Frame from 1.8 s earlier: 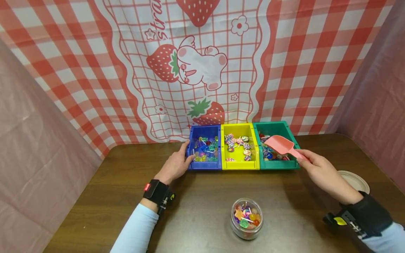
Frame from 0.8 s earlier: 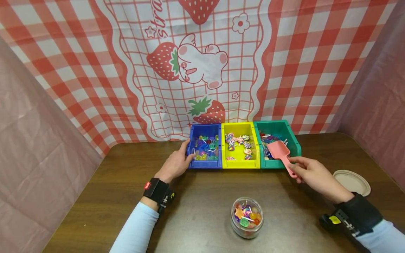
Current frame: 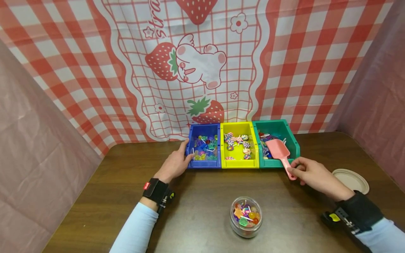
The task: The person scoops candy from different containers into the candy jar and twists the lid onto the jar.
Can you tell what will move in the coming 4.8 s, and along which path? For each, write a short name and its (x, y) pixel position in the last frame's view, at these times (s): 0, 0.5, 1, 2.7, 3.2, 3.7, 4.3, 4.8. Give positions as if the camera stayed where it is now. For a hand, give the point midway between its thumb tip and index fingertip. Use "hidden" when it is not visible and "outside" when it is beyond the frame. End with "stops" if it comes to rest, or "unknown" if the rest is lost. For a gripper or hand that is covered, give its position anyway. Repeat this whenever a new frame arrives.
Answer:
round cream jar lid: (351, 181) (351, 181) (351, 181) (344, 183) (338, 188) (310, 197) (287, 192) (264, 200)
right hand: (289, 169) (290, 170) (313, 158) (334, 178) (322, 184) (299, 195) (290, 201) (272, 215)

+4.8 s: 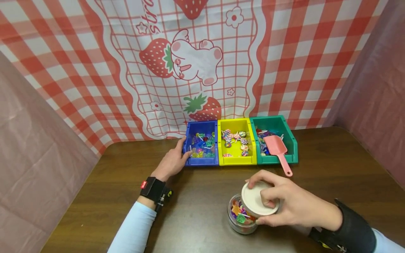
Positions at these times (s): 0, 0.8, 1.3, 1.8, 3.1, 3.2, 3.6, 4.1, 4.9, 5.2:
round cream jar lid: (260, 198) (245, 208) stops
left hand: (192, 144) (192, 143) (200, 145) (236, 191) (246, 211) stops
right hand: (269, 212) (255, 221) (253, 222) (253, 223) (250, 222) (250, 223) (245, 218) (250, 221) stops

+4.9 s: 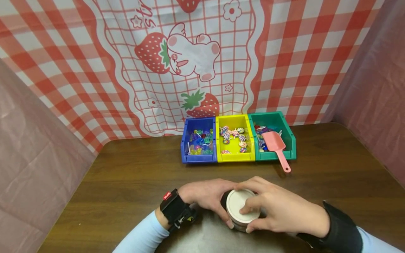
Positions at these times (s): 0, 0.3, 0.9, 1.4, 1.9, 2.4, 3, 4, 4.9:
round cream jar lid: (243, 206) (243, 206) (249, 193) (245, 203) (243, 206) (245, 205) (244, 206) stops
right hand: (247, 221) (247, 221) (254, 203) (250, 213) (245, 216) (249, 216) (249, 216) (250, 212) (241, 208)

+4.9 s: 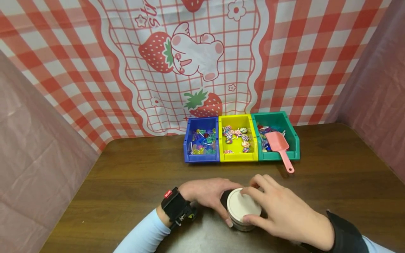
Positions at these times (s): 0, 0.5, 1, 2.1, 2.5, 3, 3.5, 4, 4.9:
right hand: (244, 208) (248, 216) (243, 215) (245, 216) (240, 215) (247, 214) (245, 216) (244, 217) unknown

